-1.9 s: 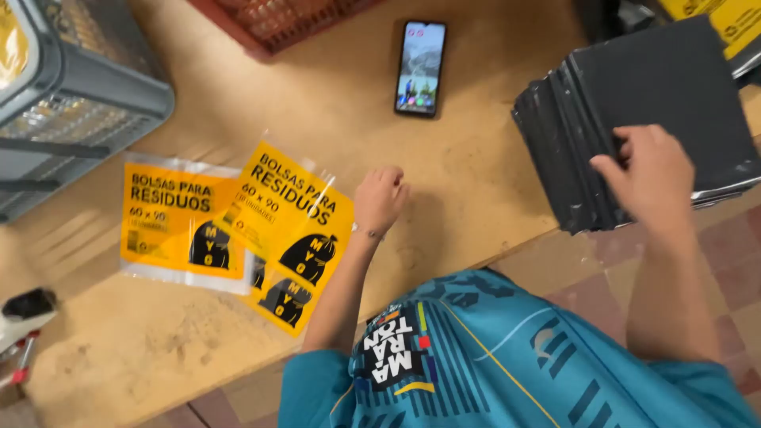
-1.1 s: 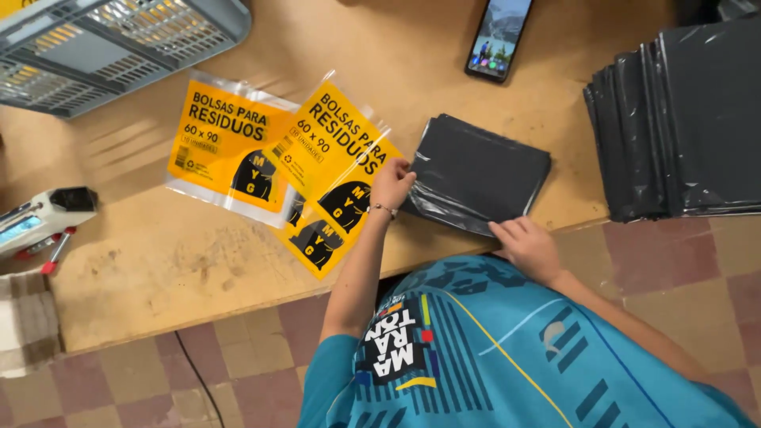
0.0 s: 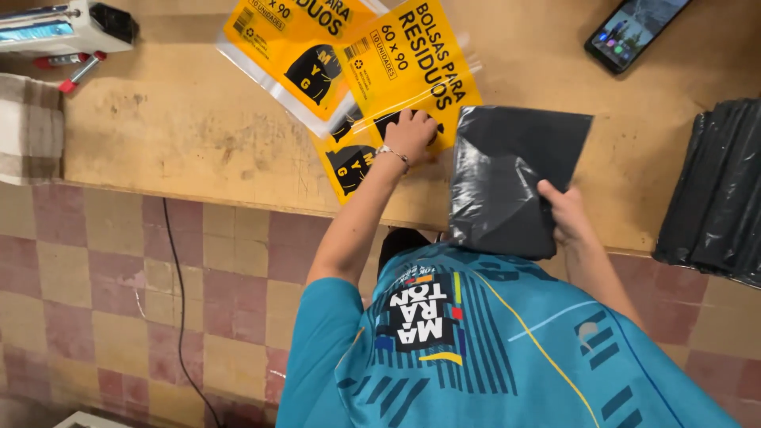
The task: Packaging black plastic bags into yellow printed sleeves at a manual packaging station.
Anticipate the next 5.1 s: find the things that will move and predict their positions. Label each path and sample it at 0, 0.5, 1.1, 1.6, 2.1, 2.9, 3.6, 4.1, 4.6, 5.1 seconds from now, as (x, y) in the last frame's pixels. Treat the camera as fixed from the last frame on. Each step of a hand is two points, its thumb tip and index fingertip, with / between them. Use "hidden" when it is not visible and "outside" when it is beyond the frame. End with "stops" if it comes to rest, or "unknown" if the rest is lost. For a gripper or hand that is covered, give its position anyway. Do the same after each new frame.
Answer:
large stack of folded black bags: (717, 188) (717, 188) (717, 188) (717, 188) (717, 188) (717, 188) (717, 188) (717, 188) outside outside
folded black bag bundle: (516, 181) (509, 186) (516, 192) (492, 178) (458, 169) (442, 160) hidden hidden hidden hidden
yellow printed sleeve: (410, 74) (414, 66) (421, 74) (412, 57) (393, 53) (403, 52) (384, 115) (201, 92) (212, 123) (212, 123)
left hand: (431, 160)/(430, 132) (438, 131)/(433, 120) (450, 123)/(441, 118) (449, 117)/(439, 119) (421, 114)/(418, 112) (365, 139)/(361, 127) (354, 170)/(349, 149) (166, 143)/(170, 133) (399, 141)/(397, 139) (653, 180)/(634, 184)
right hand: (537, 178)/(541, 176) (530, 185)/(534, 187) (536, 187)/(541, 187) (513, 173)/(518, 173) (474, 159)/(476, 158) (474, 99)/(474, 105) (379, 158)/(383, 174) (594, 156)/(601, 147) outside outside

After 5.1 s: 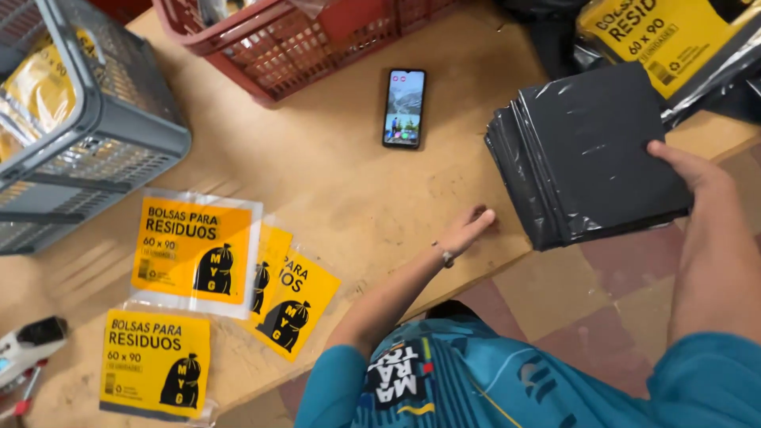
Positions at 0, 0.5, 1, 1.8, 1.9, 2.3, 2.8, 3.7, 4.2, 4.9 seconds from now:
large stack of folded black bags: (589, 155) (488, 221) (386, 228) (385, 162) (392, 169) stops
folded black bag bundle: hidden hidden hidden hidden hidden hidden (311, 282) (353, 271) (353, 267) (339, 264)
left hand: (492, 211)/(493, 212) (458, 265)/(442, 263) (378, 285)/(390, 282) (374, 228)/(373, 218) (362, 247)/(348, 229) (262, 340)/(262, 333) (259, 300)/(250, 292) (248, 271)/(234, 264) (231, 263)/(233, 266) (252, 275)/(248, 275)
right hand: (646, 143)/(644, 163) (522, 222)/(519, 195) (396, 197)/(390, 181) (376, 171)/(383, 144) (355, 226)/(367, 188) (353, 207)/(343, 184) (299, 355)/(279, 346) (361, 272)/(367, 266) (363, 261)/(369, 262) (352, 254)/(360, 258)

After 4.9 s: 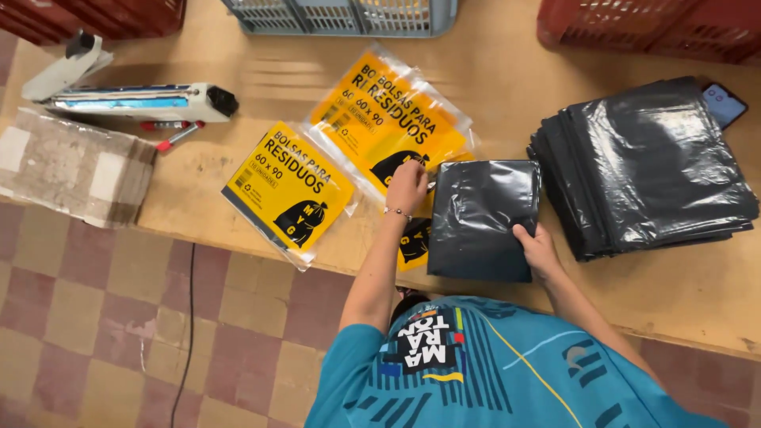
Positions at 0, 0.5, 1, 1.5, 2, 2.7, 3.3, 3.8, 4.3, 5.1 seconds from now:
folded black bag bundle: (483, 220) (435, 228) (425, 233) (421, 258) hidden hidden hidden hidden hidden hidden
yellow printed sleeve: (401, 134) (399, 131) (408, 136) (424, 207) (286, 166) (267, 177) stops
folded black bag bundle: hidden hidden hidden hidden hidden hidden (477, 235) (497, 232) (501, 230) (497, 219)
yellow printed sleeve: (351, 89) (351, 89) (351, 89) (351, 89) (351, 89) (351, 89) (351, 89) (382, 124) (390, 114) (391, 142)
left hand: (426, 175)/(422, 173) (415, 191)/(415, 189) (370, 208)/(369, 201) (386, 264)/(373, 241) (227, 187)/(243, 178) (362, 197)/(358, 209) (461, 204)/(466, 193) (415, 169)/(406, 162) (412, 145)/(410, 145) (436, 186)/(414, 174)
right hand: (515, 220)/(520, 228) (470, 185)/(482, 185) (469, 182)/(475, 186) (471, 237)/(470, 242) (547, 197)/(573, 173) (576, 211)/(576, 220) (502, 229)/(535, 189) (528, 236)/(534, 236) (529, 233)/(530, 236) (526, 222)/(526, 225)

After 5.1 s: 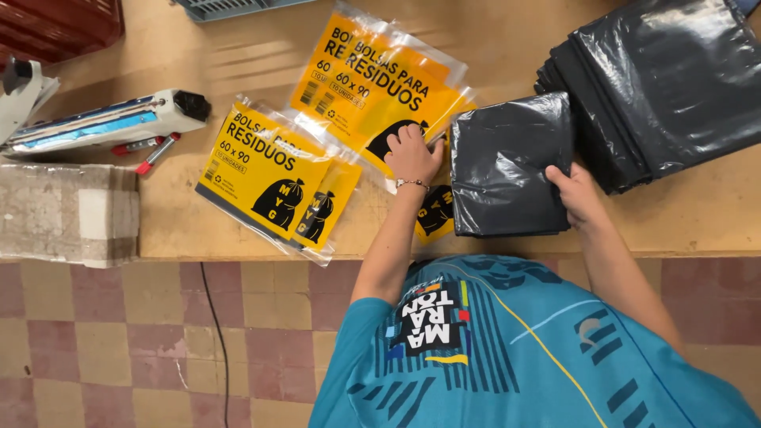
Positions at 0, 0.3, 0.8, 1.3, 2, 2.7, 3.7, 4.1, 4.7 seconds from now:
folded black bag bundle: (511, 166) (512, 179) (501, 165) (458, 188) (464, 206) (398, 155) hidden hidden hidden
yellow printed sleeve: (390, 107) (385, 98) (386, 100) (390, 103) (432, 125) (398, 136) (273, 172) stops
folded black bag bundle: hidden hidden hidden hidden hidden hidden (485, 164) (478, 180) (507, 177)
yellow printed sleeve: (329, 62) (329, 62) (329, 62) (329, 62) (329, 62) (329, 62) (329, 62) (375, 82) (376, 78)
left hand: (443, 145)/(417, 137) (431, 144)/(425, 146) (436, 138)/(424, 142) (423, 155)/(423, 151) (414, 215)/(413, 214) (326, 191)/(327, 172) (423, 143)/(415, 139) (418, 136)/(406, 124) (417, 118)/(415, 120)
right hand: (545, 163)/(545, 166) (549, 175)/(553, 175) (535, 161)/(535, 163) (473, 138)/(480, 127) (506, 165)/(519, 165) (513, 151)/(516, 142) (486, 217)/(491, 212) (514, 171)/(533, 132) (545, 186)/(559, 185)

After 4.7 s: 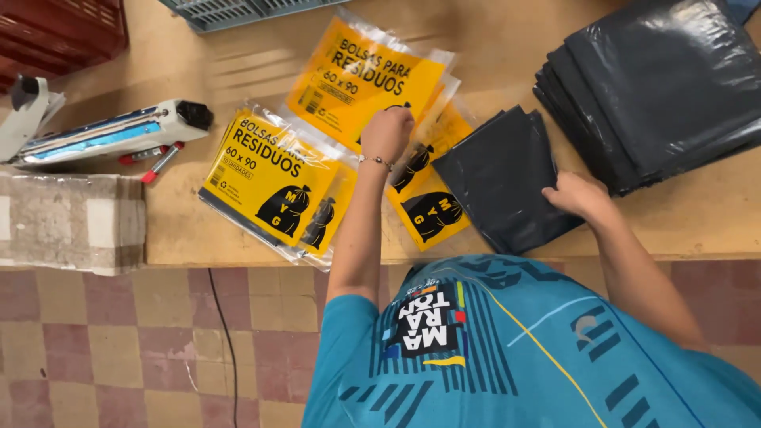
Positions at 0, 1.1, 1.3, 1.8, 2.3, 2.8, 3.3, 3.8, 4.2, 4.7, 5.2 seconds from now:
folded black bag bundle: (505, 181) (457, 189) (457, 190) (459, 207) hidden hidden hidden hidden hidden hidden hidden
yellow printed sleeve: (369, 87) (389, 105) (390, 107) (413, 124) (459, 177) (239, 149) (270, 178) stops
folded black bag bundle: hidden hidden hidden hidden hidden hidden (523, 160) (488, 188) (492, 193) (510, 183) (502, 168)
yellow printed sleeve: hidden (301, 96) (301, 96) (301, 96) (301, 96) (301, 96) (301, 96) (346, 89) (349, 90) (357, 94) (373, 101)
left hand: (414, 123)/(412, 125) (422, 132)/(422, 132) (425, 145)/(425, 145) (395, 212)/(394, 210) (432, 221)/(430, 203) (220, 193)/(236, 183) (369, 177)/(366, 169) (404, 130)/(399, 128) (412, 131)/(402, 131) (411, 119)/(409, 119) (425, 141)/(422, 142)
right hand: (542, 190)/(557, 189) (468, 193)/(475, 198) (470, 140)/(483, 132) (491, 162)/(506, 163) (484, 219)/(487, 229) (630, 133)/(639, 128) (511, 216)/(507, 212) (514, 187)/(546, 154) (512, 197)/(542, 175) (544, 188)/(543, 192) (532, 174)/(536, 175)

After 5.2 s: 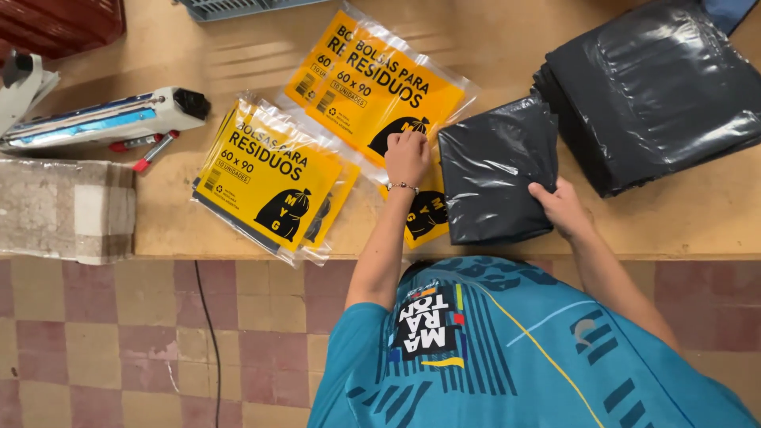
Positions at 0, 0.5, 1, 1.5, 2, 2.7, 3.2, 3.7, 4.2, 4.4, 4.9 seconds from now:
folded black bag bundle: (499, 172) (459, 185) (465, 188) (474, 182) (439, 188) (446, 203) (446, 203) (433, 212) (397, 131) (294, 137) hidden
yellow printed sleeve: (390, 97) (386, 86) (386, 80) (389, 83) (387, 81) (459, 103) (453, 115) (430, 163) (403, 125) (300, 128) (260, 179)
left hand: (424, 144)/(422, 145) (418, 138)/(417, 139) (402, 141)/(402, 139) (419, 142)/(410, 135) (424, 140)/(417, 130) (377, 218)/(377, 210) (397, 186)/(393, 191) (388, 213)/(371, 210) (345, 138)/(343, 132) (235, 130)/(234, 127) (312, 196)/(315, 192)
right hand: (528, 179)/(532, 180) (479, 183)/(479, 178) (501, 180)/(499, 166) (510, 180)/(507, 161) (459, 183)/(455, 166) (503, 182)/(510, 184) (515, 183)/(521, 186) (476, 163)/(481, 165) (468, 103)/(464, 114) (538, 128)/(537, 126) (601, 149)/(629, 120)

